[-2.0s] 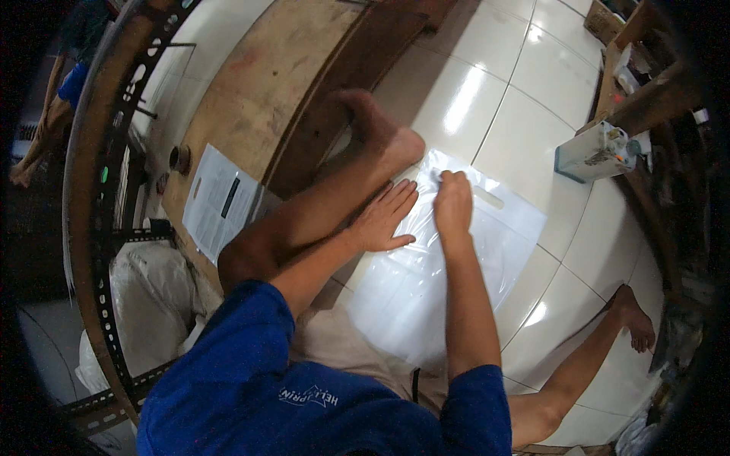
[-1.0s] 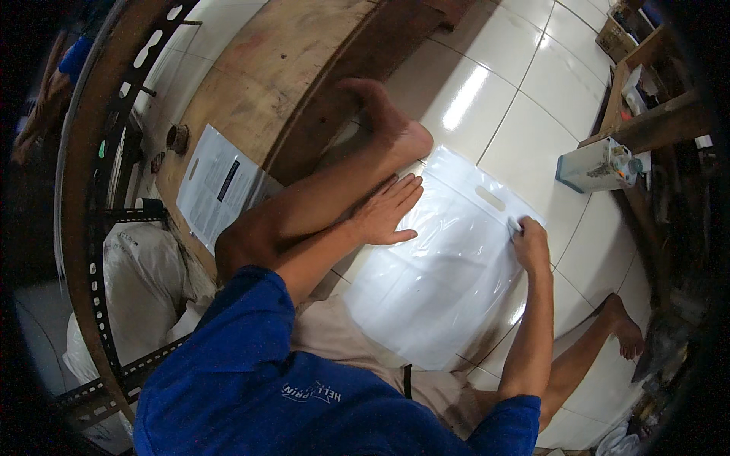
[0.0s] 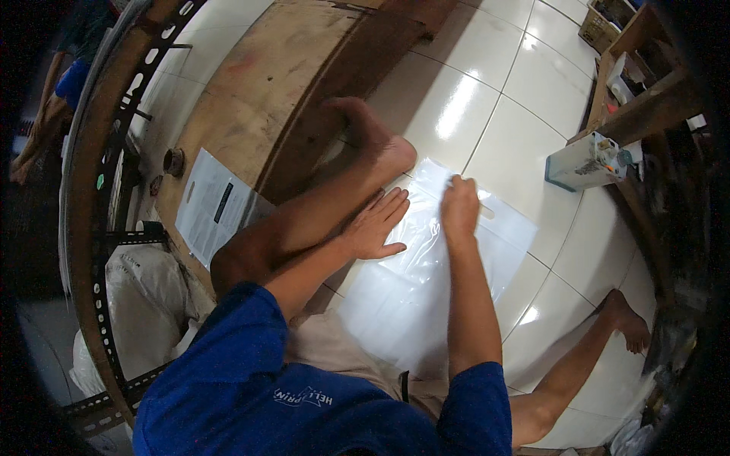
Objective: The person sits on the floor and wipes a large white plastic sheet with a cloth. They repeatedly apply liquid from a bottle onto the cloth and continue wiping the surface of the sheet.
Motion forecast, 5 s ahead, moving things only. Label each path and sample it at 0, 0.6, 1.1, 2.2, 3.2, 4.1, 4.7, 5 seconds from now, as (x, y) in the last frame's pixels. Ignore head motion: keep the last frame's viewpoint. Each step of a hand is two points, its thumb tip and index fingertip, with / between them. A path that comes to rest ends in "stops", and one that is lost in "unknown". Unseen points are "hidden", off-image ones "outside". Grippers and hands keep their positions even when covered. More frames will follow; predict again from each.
large white plastic bag with handle slot: (429, 268) (429, 268) (429, 268) (498, 316) (425, 250) (300, 215) (327, 205) (459, 385)
small white cloth: (449, 182) (472, 194) (506, 238) (577, 358) (482, 377) (492, 243) (425, 344) (599, 286)
right hand: (454, 188)/(452, 183) (481, 203)/(482, 194) (513, 245)/(516, 237) (592, 359)/(593, 343) (473, 368)/(477, 360) (502, 232)/(484, 227) (431, 338)/(418, 342) (594, 286)/(585, 284)

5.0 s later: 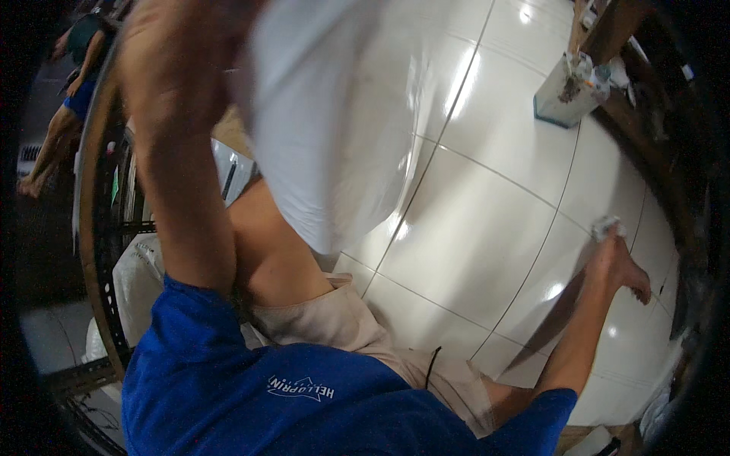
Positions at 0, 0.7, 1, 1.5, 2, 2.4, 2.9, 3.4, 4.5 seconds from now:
large white plastic bag with handle slot: (331, 120) (384, 77) (253, 202) (220, 176) (293, 104) (268, 154) (369, 112) (500, 262) (436, 210)
small white cloth: (605, 228) (529, 261) (333, 267) (497, 244) (375, 301) (500, 238) (624, 209) (603, 291) (427, 292)
left hand: outside outside (82, 155)/(123, 115) (47, 155)/(93, 99) unknown
right hand: (599, 228)/(589, 228) (542, 251)/(542, 239) (347, 263)/(359, 247) (510, 239)/(507, 237) (376, 291)/(383, 276) (515, 236)/(496, 236) (634, 213)/(636, 208) (618, 294)/(620, 280) (437, 301)/(432, 291)

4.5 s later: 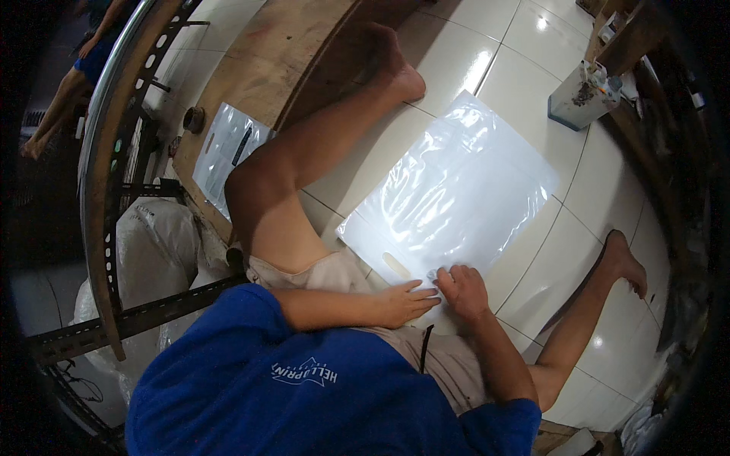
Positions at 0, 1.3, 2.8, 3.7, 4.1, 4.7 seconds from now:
large white plastic bag with handle slot: (453, 194) (454, 194) (555, 229) (470, 168) (460, 179) (460, 179)
small white cloth: (437, 276) (577, 249) (538, 336) (535, 288) (443, 281) (547, 164)
left hand: (410, 319)/(431, 306) (438, 287)/(438, 276) (486, 206)/(493, 191) (464, 263)/(481, 239) (435, 325)/(443, 311) (434, 325)/(458, 308)
right hand: (446, 286)/(442, 274) (585, 241)/(586, 236) (540, 332)/(545, 311) (531, 285)/(537, 276) (453, 290)/(451, 277) (544, 174)/(546, 164)

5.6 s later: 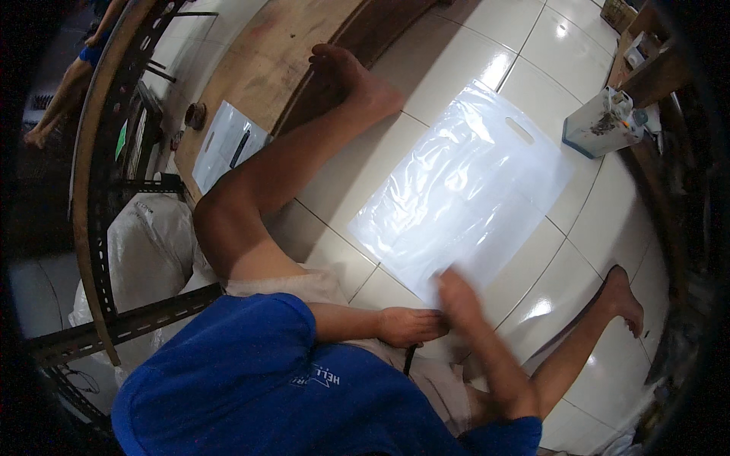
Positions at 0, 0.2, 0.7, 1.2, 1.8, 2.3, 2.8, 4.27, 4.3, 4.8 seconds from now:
small white cloth: (436, 282) (463, 236) (448, 252) (530, 159) (518, 150) (465, 182) (393, 240) (446, 129) (460, 116) (474, 120)
left hand: (420, 347)/(446, 332) (420, 345)/(445, 331) (418, 324)/(435, 294) (407, 331)/(427, 297) (402, 331)/(425, 294) (408, 338)/(426, 303) (403, 327)/(422, 290) (389, 307)/(402, 267) (388, 307)/(402, 267) (450, 183)/(447, 144)
right hand: (437, 290)/(439, 275) (466, 251)/(463, 241) (451, 265)/(449, 249) (533, 166)/(533, 154) (521, 158)/(523, 146) (468, 189)/(464, 176) (399, 249)/(397, 242) (451, 139)/(448, 131) (464, 123)/(461, 114) (482, 129)/(481, 119)

